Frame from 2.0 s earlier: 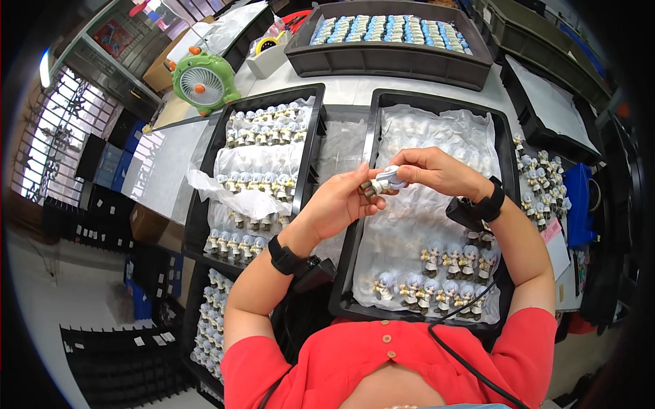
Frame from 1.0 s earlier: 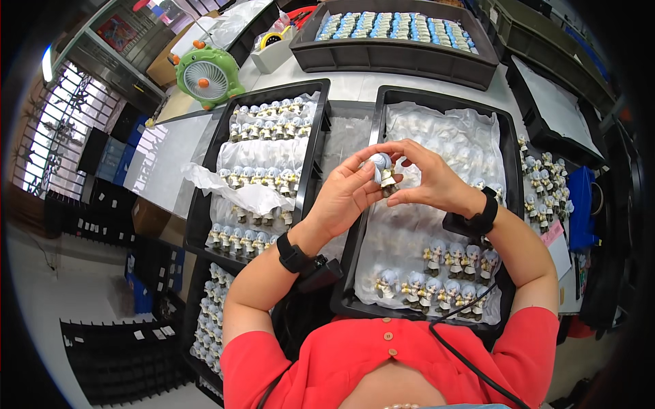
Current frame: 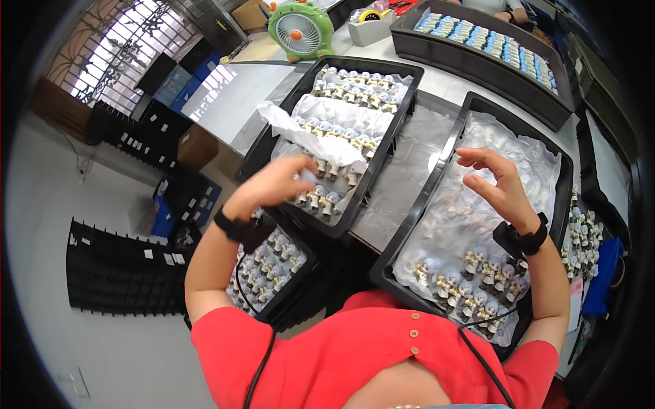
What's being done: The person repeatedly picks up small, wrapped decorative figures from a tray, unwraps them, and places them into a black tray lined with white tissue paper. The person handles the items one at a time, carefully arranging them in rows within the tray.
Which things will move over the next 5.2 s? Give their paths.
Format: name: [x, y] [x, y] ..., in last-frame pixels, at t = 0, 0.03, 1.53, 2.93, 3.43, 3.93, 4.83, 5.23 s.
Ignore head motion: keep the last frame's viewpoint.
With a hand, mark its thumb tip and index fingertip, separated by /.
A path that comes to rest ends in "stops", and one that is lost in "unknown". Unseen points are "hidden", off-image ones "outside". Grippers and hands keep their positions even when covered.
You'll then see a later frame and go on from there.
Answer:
blue-haired figurine: [305, 178] [298, 169] [293, 154] [293, 154] [293, 154] hidden hidden hidden
blue-haired figurine: [472, 263] [472, 263] [460, 206] [457, 175] [457, 164] [457, 162] [465, 157] [464, 162]
left hand: [314, 188]/[316, 173] [303, 179]/[302, 162] [405, 214]/[424, 160] [458, 159]/[457, 154] [449, 148]/[454, 143] [457, 164]/[454, 144] [453, 155]/[460, 144] [461, 167]/[467, 146]
right hand: [466, 180]/[461, 153] [465, 179]/[460, 154] [469, 203]/[457, 185] [465, 179]/[456, 156] [457, 196]/[459, 137] [453, 191]/[467, 131] [459, 185]/[482, 120] [458, 185]/[469, 134]

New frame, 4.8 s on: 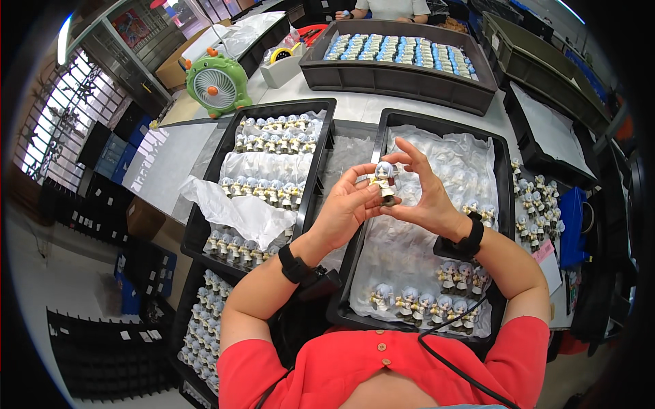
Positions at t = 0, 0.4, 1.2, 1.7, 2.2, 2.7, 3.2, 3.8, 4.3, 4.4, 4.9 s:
blue-haired figurine: [386, 183] [386, 189] [380, 194] [378, 188] [379, 186] [379, 186] [379, 186] [322, 257] hidden hidden hidden
left hand: [374, 184]/[382, 168] [386, 193]/[389, 168] [379, 191]/[396, 173] [365, 169]/[390, 166] [365, 170]/[389, 161] [364, 168]/[389, 159] [359, 171]/[387, 169] [327, 256]/[344, 232] [221, 209]/[211, 201] [227, 202]/[216, 197] [231, 203]/[228, 187]
right hand: [390, 209]/[397, 140] [388, 208]/[384, 161] [381, 221]/[380, 173] [382, 218]/[381, 167] [384, 215]/[381, 167] [385, 213]/[381, 165] [387, 209]/[376, 167] [395, 201]/[384, 186] [393, 195]/[384, 185] stops

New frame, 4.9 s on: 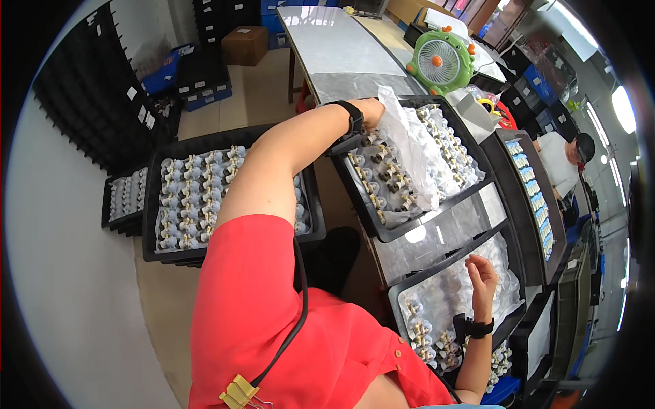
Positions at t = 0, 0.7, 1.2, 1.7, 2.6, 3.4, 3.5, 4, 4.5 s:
white tissue paper sheet: [406, 149] [406, 149] [406, 149] [406, 149] [406, 149] [406, 149] [422, 166] [431, 156] [436, 162]
left hand: [365, 131]/[373, 119] [362, 127]/[374, 124] [377, 145]/[381, 138] [380, 161]/[374, 158] [365, 151]/[359, 142] [388, 155]/[378, 141] [412, 160]/[400, 156] [437, 174]/[431, 170] [426, 145]/[412, 150]
right hand: [470, 265]/[470, 257] [464, 269]/[464, 260] [460, 271]/[461, 263] [459, 272]/[460, 262] [457, 274]/[459, 264] [455, 276]/[456, 267] stops

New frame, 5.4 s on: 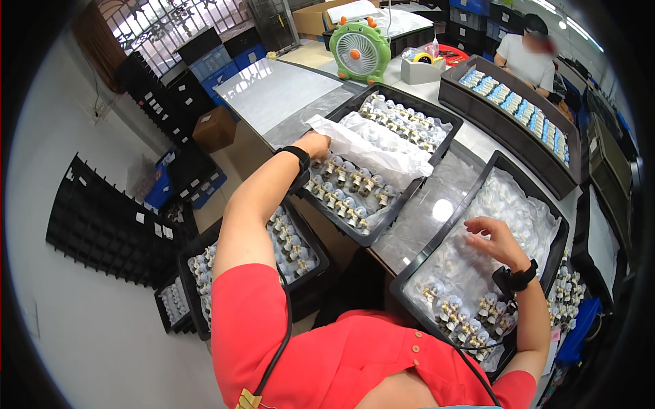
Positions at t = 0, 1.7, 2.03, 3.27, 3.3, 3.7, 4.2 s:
blue-haired figurine: hidden [496, 207] [487, 215] [486, 222] [484, 223] [488, 218] [487, 215]
left hand: [322, 159]/[324, 150] [495, 205]/[499, 192] [483, 205]/[487, 197] [486, 209]/[493, 213] [486, 212]/[493, 216] [483, 200]/[494, 211] [483, 197]/[495, 210]
right hand: [470, 239]/[468, 226] [489, 221]/[503, 185] [477, 241]/[499, 186] [471, 239]/[506, 189] [469, 240]/[503, 190] [472, 244]/[499, 187] [474, 244]/[492, 194]

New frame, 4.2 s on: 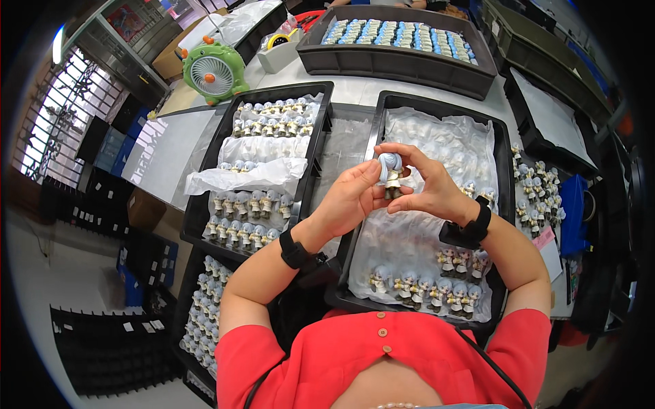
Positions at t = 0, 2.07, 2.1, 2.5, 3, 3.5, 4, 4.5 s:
blue-haired figurine: [390, 174] [211, 196] [211, 197] [207, 205] hidden hidden hidden hidden
white tissue paper sheet: [248, 177] [248, 177] [248, 177] [247, 176] [236, 218] [251, 212] [251, 218] [240, 215]
left hand: [373, 160]/[400, 162] [207, 196]/[199, 181] [205, 194]/[195, 180] [199, 182]/[199, 179] [193, 225]/[198, 225] [230, 232]/[223, 219] [235, 228]/[222, 216] [274, 243]/[273, 233]
right hand: [390, 213]/[383, 150] [398, 200]/[386, 180] [398, 200]/[386, 180] [371, 223]/[344, 193] [294, 220]/[276, 214] [286, 244]/[296, 238] [275, 240]/[278, 238] [435, 195]/[430, 178]

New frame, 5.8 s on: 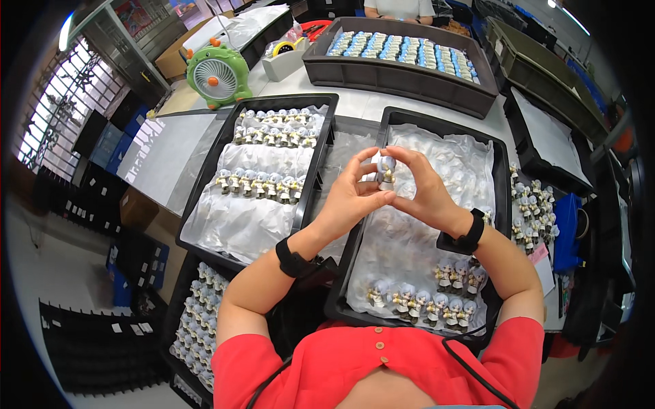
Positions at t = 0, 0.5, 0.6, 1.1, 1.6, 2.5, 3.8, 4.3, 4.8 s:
blue-haired figurine: [386, 173] [389, 177] [388, 178] [385, 180] [388, 183] [389, 185] [267, 215] [280, 247] [278, 254]
left hand: [392, 194]/[378, 150] [382, 176]/[378, 150] [381, 175]/[380, 152] [376, 169]/[380, 153] [375, 170]/[385, 160] [386, 181]/[394, 173] [274, 216]/[266, 201] [280, 253]/[274, 237] [288, 236]/[286, 218]
right hand: [389, 197]/[390, 150] [390, 206]/[405, 136] [389, 207]/[405, 136] [388, 209]/[398, 138] [389, 208]/[402, 144] [398, 184]/[392, 169] [399, 190]/[387, 168] [408, 177]/[400, 165] [452, 282]/[448, 255]

